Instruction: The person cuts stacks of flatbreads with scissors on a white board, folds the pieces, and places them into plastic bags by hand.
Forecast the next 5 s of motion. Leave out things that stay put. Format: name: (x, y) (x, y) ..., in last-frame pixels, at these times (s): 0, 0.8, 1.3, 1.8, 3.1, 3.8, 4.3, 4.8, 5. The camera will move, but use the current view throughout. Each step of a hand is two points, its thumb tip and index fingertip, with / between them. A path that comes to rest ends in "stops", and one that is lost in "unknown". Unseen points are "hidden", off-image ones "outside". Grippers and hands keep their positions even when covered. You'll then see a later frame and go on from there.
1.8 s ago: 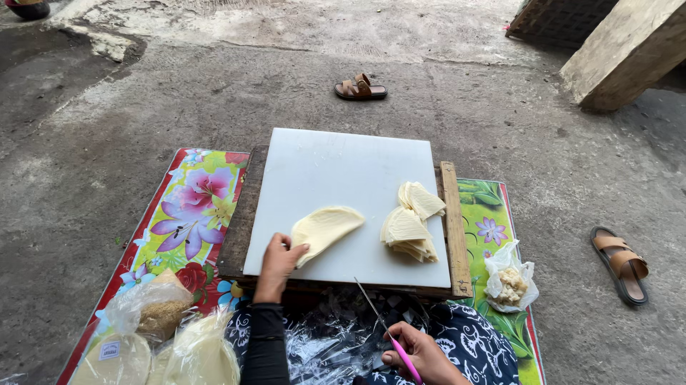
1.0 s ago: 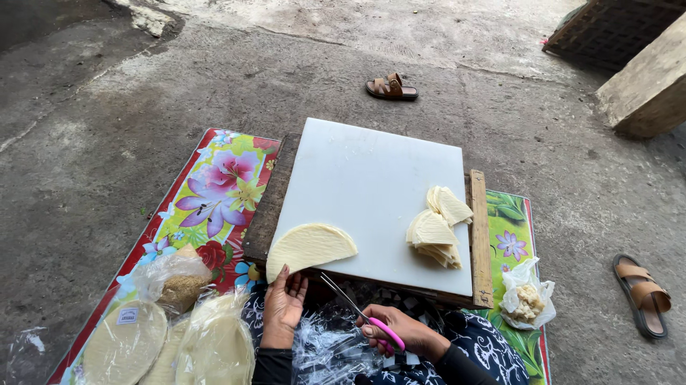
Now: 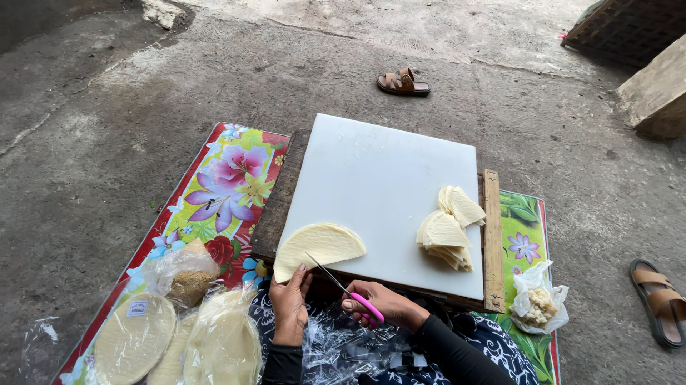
pink-handled scissors: (352, 296) (348, 293) (345, 298) (338, 287) (331, 278) (324, 271) (320, 271) (476, 336) (499, 352)
left hand: (303, 267)/(292, 257) (304, 265)/(295, 258) (303, 266)/(295, 257) (303, 266)/(295, 257) (297, 264)/(295, 260) (294, 265)/(293, 260) (290, 268)/(287, 263) (377, 240)/(379, 238) (452, 217)/(454, 215)
right hand: (342, 300)/(345, 304) (337, 298)/(347, 305) (334, 300)/(340, 308) (327, 288)/(336, 297) (320, 281)/(324, 289) (312, 275)/(326, 285) (308, 280)/(322, 282) (465, 329)/(459, 326) (489, 345)/(485, 346)

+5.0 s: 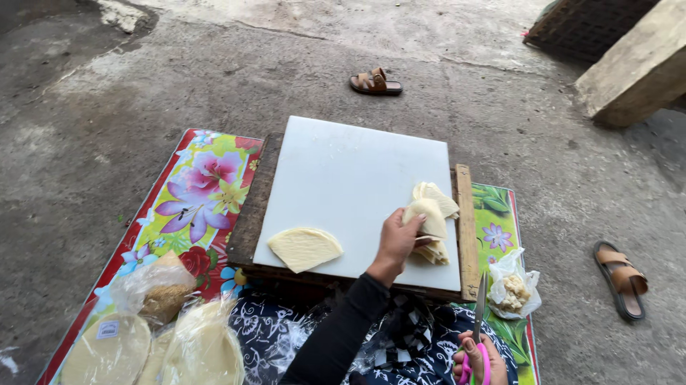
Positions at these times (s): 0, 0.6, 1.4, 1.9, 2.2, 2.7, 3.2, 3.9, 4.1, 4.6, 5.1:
pink-handled scissors: (476, 342) (456, 341) (411, 348) (406, 349) (401, 350) (399, 351) (399, 350) (389, 350) (386, 335) (370, 297) (364, 292)
half-round flatbread stack: (304, 248) (304, 248) (310, 250) (312, 252) (313, 252) (320, 250) (366, 237) (340, 235) (335, 231) stops
left hand: (423, 215)/(424, 213) (387, 222)/(367, 206) (307, 245)/(298, 230) (307, 247)/(302, 232) (307, 246)/(305, 234) (318, 240)/(316, 228) (364, 227)/(361, 219) (328, 239)/(325, 223) (328, 262)/(328, 250) (330, 263)/(330, 247) (331, 254)/(330, 241)
right hand: (466, 337)/(463, 338) (446, 342)/(444, 338) (397, 354)/(398, 350) (391, 358)/(393, 353) (386, 360)/(389, 354) (385, 363)/(389, 356) (385, 360)/(389, 353) (375, 362)/(380, 355) (377, 343)/(378, 343) (366, 295)/(366, 307) (359, 288)/(356, 301)

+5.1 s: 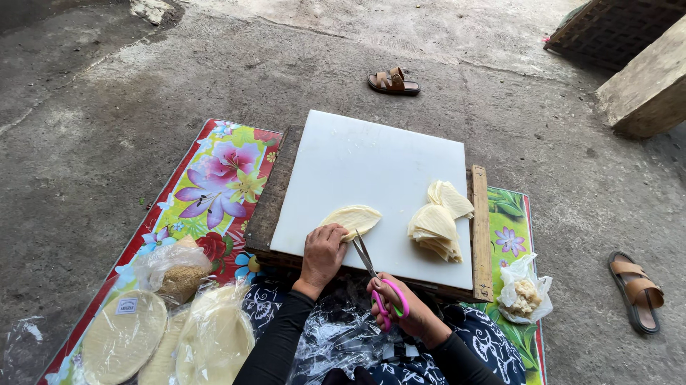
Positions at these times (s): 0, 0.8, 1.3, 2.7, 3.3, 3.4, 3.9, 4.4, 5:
pink-handled scissors: (378, 282) (369, 280) (371, 281) (366, 275) (367, 273) (366, 270) (366, 269) (360, 258) (360, 255)
right hand: (374, 278)/(370, 291) (361, 278)/(361, 285) (363, 280)/(365, 288) (356, 273)/(361, 290) (359, 272)/(363, 290) (356, 268)/(360, 285) (357, 269)/(361, 284) (352, 254)/(355, 275) (351, 252)/(355, 271)

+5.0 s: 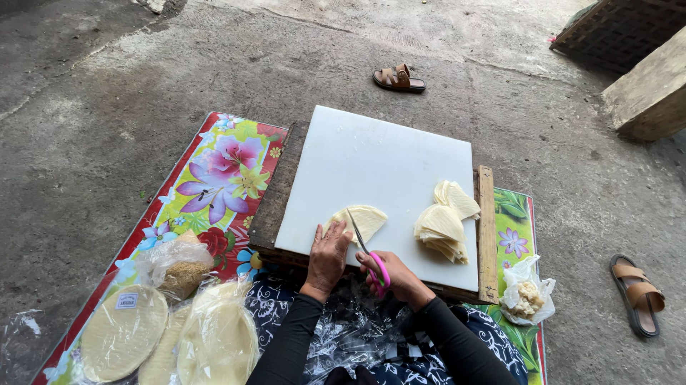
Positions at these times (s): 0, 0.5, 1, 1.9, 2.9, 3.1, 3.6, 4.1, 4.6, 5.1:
pink-handled scissors: (369, 255) (364, 248) (366, 241) (434, 312) (453, 355) (486, 353) (516, 368) (518, 365) (514, 364) (436, 309)
half-round flatbread stack: (358, 221) (357, 220) (356, 219) (356, 221) (364, 220) (365, 221) (362, 222) (436, 188) (464, 197) hidden
left hand: (344, 240)/(349, 233) (345, 242)/(348, 232) (344, 242)/(348, 232) (340, 229)/(328, 220) (363, 222)/(357, 197) (364, 223)/(357, 204) (363, 223)/(358, 206) (439, 184)/(435, 165) (451, 193)/(453, 183) (371, 263)/(365, 250)
right hand: (360, 252)/(363, 271) (351, 251)/(361, 265) (356, 239)/(364, 257) (426, 313)/(420, 317) (437, 356)/(437, 352) (470, 356)/(467, 354) (505, 351)/(504, 356) (501, 345)/(500, 348) (499, 346)/(502, 349) (423, 327)/(442, 296)

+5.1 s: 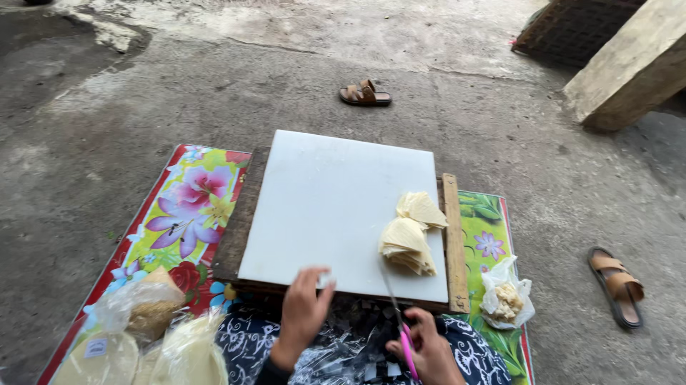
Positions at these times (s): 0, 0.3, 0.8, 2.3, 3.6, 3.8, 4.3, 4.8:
pink-handled scissors: (401, 326) (330, 254) (332, 256) (338, 277) stops
large pile of flatbread wedges: (406, 245) (406, 245) (406, 245) (403, 240) (314, 360) (319, 322) (303, 324) (297, 306)
clear plastic bag: (332, 358) (309, 353) (284, 365) (254, 251) (236, 323) (217, 334) (293, 327) (284, 312)
left hand: (332, 286)/(326, 273) (330, 362)/(332, 350) (256, 371)/(270, 362) (317, 273)/(303, 257) (291, 338)/(293, 322) (294, 346)/(294, 328) (353, 384)/(362, 370) (349, 378)/(350, 359)
right hand: (391, 345)/(409, 311) (330, 264)/(352, 244) (350, 264)/(358, 254) (405, 237)/(430, 242) (321, 348)/(298, 314) (329, 312)/(319, 291) (327, 317)/(315, 293) (310, 304)/(308, 267)

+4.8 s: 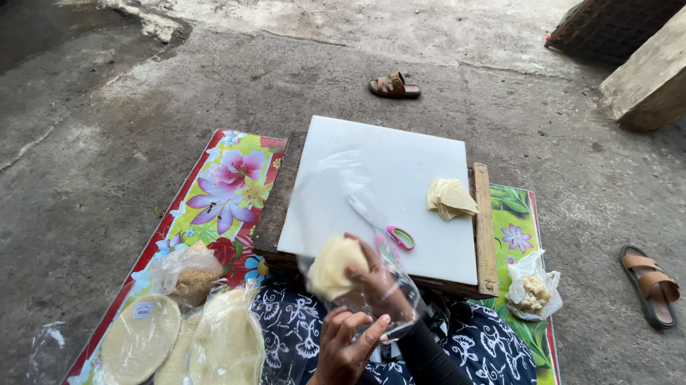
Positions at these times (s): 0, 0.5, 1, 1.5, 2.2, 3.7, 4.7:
large pile of flatbread wedges: (337, 268) (326, 247) (344, 194) (354, 185) stops
small pile of flatbread wedges: (451, 198) (451, 198) (451, 198) (451, 198) (447, 197) (443, 196) (360, 241)
clear plastic bag: (348, 246) (355, 279) (354, 226) (363, 219) (367, 225) (365, 227) (356, 216)
left hand: (382, 339)/(385, 319) (409, 376)/(419, 361) (359, 279)/(332, 255) (353, 269)/(351, 260) (356, 277)/(355, 269) (360, 281)/(355, 273) (361, 267)/(360, 258)
right hand: (348, 268)/(345, 236) (335, 250)/(346, 224) (353, 189)/(361, 177) (359, 192)/(370, 179) (457, 187)/(465, 172) (435, 202)/(440, 193) (363, 259)/(357, 239)

